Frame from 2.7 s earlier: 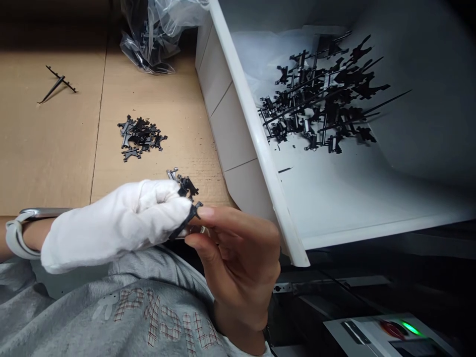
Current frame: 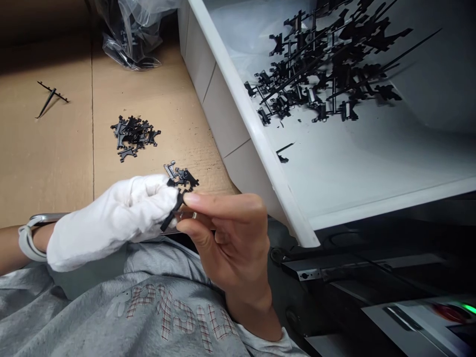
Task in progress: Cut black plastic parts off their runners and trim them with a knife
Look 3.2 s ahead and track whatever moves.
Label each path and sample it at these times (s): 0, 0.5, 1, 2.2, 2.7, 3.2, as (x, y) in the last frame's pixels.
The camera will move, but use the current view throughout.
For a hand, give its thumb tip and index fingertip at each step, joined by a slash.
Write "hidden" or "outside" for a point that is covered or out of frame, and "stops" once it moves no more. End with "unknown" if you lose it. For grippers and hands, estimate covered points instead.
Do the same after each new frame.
right hand: (177, 225)/(180, 192) (176, 228)/(176, 201) (179, 226)/(179, 204) (185, 224)/(188, 199) (149, 232)/(174, 186) (161, 217)/(181, 192)

